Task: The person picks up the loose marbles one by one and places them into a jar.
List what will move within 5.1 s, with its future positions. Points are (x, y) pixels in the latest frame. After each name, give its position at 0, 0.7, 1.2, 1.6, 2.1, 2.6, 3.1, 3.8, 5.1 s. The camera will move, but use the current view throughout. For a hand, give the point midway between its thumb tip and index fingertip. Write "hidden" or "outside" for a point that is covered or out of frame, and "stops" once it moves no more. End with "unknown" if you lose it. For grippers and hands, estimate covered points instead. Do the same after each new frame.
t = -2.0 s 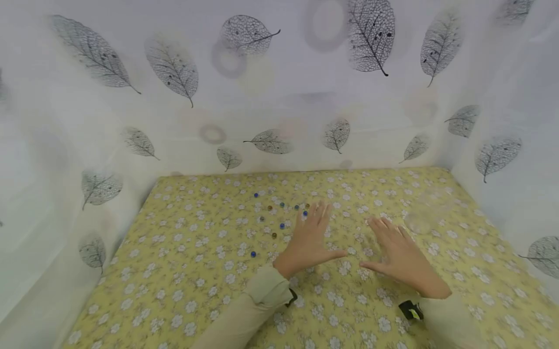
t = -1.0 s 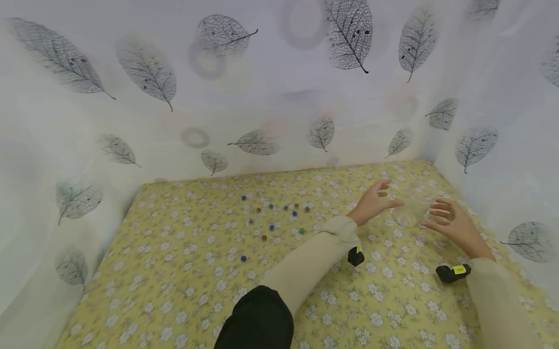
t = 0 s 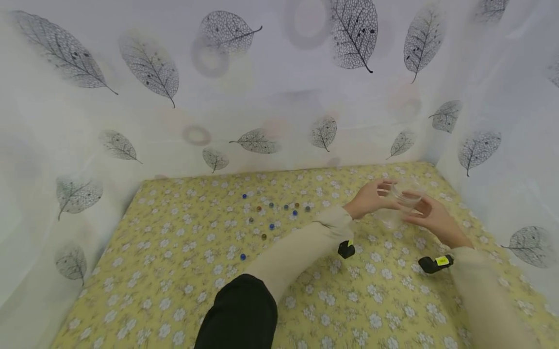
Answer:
clear glass jar: (396, 206) (359, 214) (338, 236) (333, 243) stops
blue marble: (243, 257) (243, 257) (243, 257) (243, 257) (243, 257) (243, 257) (243, 257) (242, 255) (260, 235)
left hand: (400, 194) (356, 209) (335, 229) (330, 237) (330, 239) (315, 239) (264, 242) (247, 260) (263, 241)
right hand: (404, 205) (361, 218) (341, 237) (336, 243) (335, 245) stops

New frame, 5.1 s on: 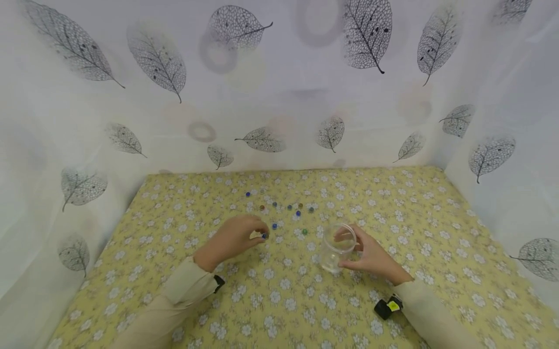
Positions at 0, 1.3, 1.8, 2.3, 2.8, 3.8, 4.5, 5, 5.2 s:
blue marble: (264, 236) (328, 250) hidden hidden hidden hidden hidden hidden hidden
left hand: (266, 241) (335, 239) (316, 232) (283, 228) (271, 238) stops

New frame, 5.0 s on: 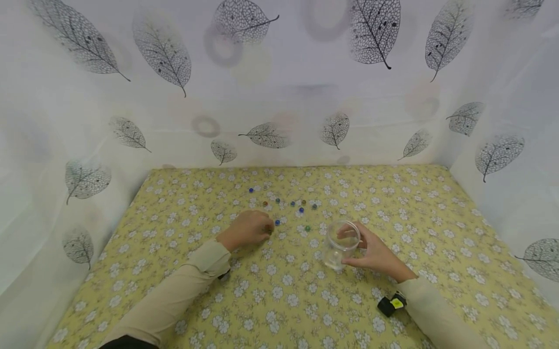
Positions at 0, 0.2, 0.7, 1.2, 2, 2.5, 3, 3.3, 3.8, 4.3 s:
amber marble: (269, 232) (269, 232) (270, 231) (275, 225) (308, 224) (327, 227) (334, 229) hidden hidden hidden
left hand: (271, 236) (271, 235) (270, 234) (276, 229) (310, 228) (329, 229) (336, 232) (335, 232) (323, 230) (295, 221)

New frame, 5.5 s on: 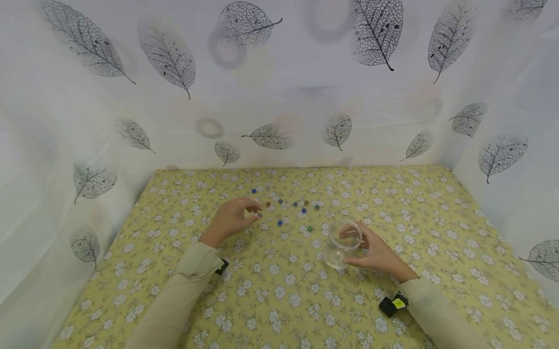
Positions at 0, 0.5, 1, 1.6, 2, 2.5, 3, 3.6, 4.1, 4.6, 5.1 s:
gray-green marble: (259, 215) (259, 215) (260, 213) (259, 215) (259, 215) (261, 212) (263, 209) (277, 211) (297, 217) (318, 226) (332, 230)
left hand: (261, 214) (260, 214) (262, 214) (261, 218) (261, 217) (262, 217) (265, 212) (279, 212) (300, 218) (322, 227) (334, 232)

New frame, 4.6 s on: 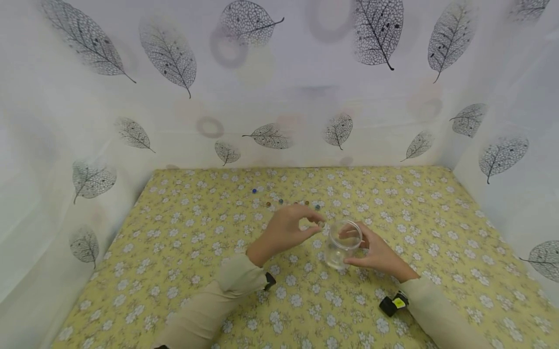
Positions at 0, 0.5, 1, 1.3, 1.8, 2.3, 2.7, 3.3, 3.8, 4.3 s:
gray-green marble: (321, 224) (334, 228) (338, 232) (339, 232) hidden hidden hidden hidden hidden hidden
left hand: (323, 225) (335, 230) (338, 234) (339, 235) (339, 235) (319, 224) (306, 224) (307, 227) (308, 227) (312, 230)

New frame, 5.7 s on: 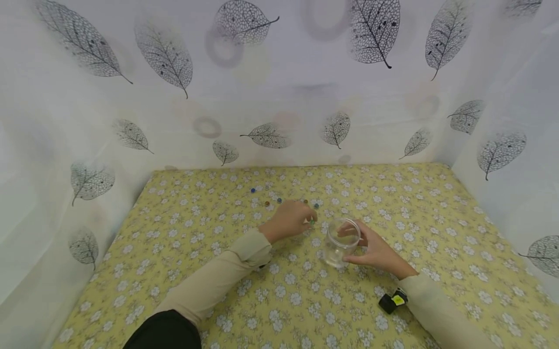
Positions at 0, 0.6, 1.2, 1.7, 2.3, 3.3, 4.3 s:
green marble: (311, 222) (314, 218) (326, 223) (331, 229) (335, 232) hidden hidden
left hand: (313, 224) (317, 220) (328, 225) (333, 232) (335, 235) (325, 229) (282, 221)

